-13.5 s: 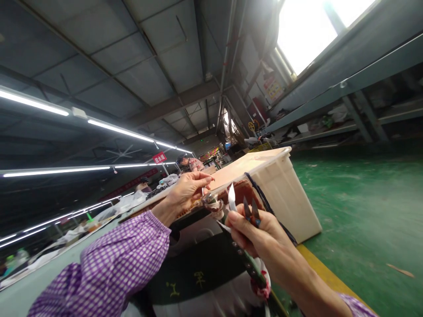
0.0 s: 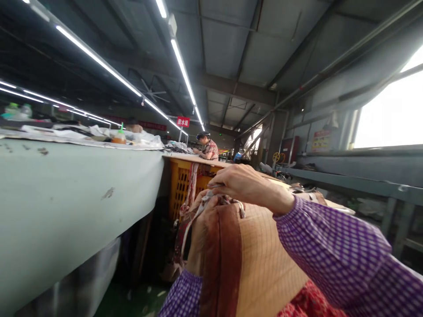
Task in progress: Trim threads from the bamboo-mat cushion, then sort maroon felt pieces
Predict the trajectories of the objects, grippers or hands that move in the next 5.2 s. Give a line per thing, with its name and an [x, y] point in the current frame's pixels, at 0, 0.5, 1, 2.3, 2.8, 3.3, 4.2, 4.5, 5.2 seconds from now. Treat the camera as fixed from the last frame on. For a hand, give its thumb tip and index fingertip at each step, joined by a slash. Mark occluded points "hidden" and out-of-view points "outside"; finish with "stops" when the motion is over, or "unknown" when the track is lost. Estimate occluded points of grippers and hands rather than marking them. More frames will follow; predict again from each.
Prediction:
small dark thread snips: hidden [219, 179] [220, 182] [203, 178] [286, 160] [295, 166] [299, 176] [290, 167] [215, 161]
white fabric strip: [197, 214] [194, 213] [211, 220] [211, 195] [240, 185] [246, 188] [244, 189] [242, 184] [218, 191]
bamboo-mat cushion with maroon trim: hidden hidden [246, 242] [257, 256] [264, 249] stops
right hand: [212, 189]/[212, 190] [207, 186]/[212, 190] [212, 186]/[213, 189] [207, 187]/[213, 189] [259, 174]/[282, 181] [271, 177]/[291, 187] [271, 180]/[294, 193] [264, 165]/[284, 181] [202, 173]/[209, 174]

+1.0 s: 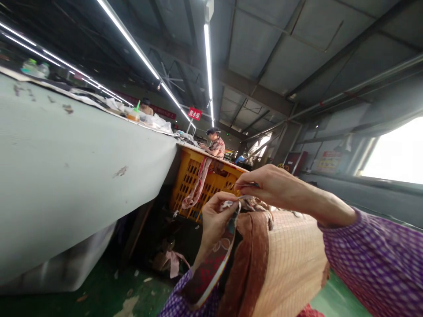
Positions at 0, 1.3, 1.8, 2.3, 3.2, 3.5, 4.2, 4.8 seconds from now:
small dark thread snips: [249, 185] [231, 177] [345, 177] [359, 187] [352, 198] [344, 186] [241, 161] [307, 216]
white fabric strip: [233, 225] [235, 197] [273, 193] [280, 198] [276, 198] [276, 193] [243, 194] [256, 192]
bamboo-mat cushion with maroon trim: [274, 260] [274, 274] [279, 266] stops
left hand: [240, 203]/[235, 202] [235, 200]/[236, 210] [233, 202]/[230, 215] [234, 202]/[235, 214] [230, 194]/[232, 204] [231, 193]/[234, 200] [230, 197]/[237, 199] [231, 198]/[237, 208]
right hand: [239, 188]/[237, 191] [234, 188]/[239, 191] [303, 187]/[329, 200] [319, 193]/[344, 209] [312, 196]/[338, 216] [308, 177]/[327, 200] [225, 171]/[231, 174] [282, 213]/[297, 226]

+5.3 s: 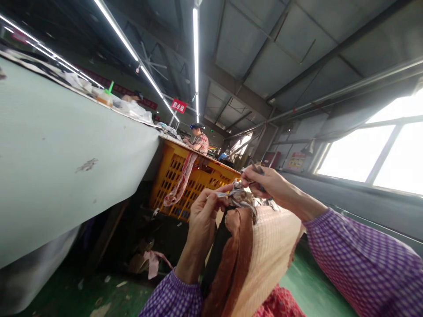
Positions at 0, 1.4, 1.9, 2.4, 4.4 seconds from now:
small dark thread snips: [257, 171] [239, 185] [255, 189] [250, 194] [247, 184]
white fabric strip: [230, 192] [208, 230] [201, 219] [233, 198] [208, 199]
bamboo-mat cushion with maroon trim: [259, 255] hidden [257, 260] [255, 260] [252, 265]
right hand: [242, 170]/[246, 179] [227, 191]/[233, 196] [237, 198]/[238, 203] [240, 197]/[239, 199] [236, 184]/[239, 188]

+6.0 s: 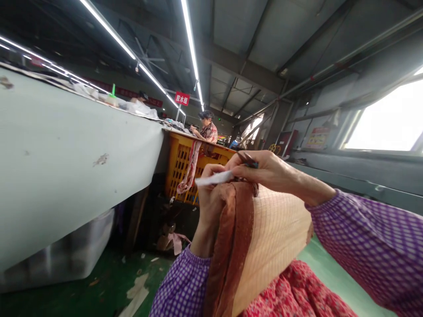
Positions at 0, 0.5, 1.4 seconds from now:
white fabric strip: [215, 179] [232, 177] [233, 175]
right hand: [229, 170]/[229, 174] [236, 170]/[230, 171] [235, 168]/[233, 166]

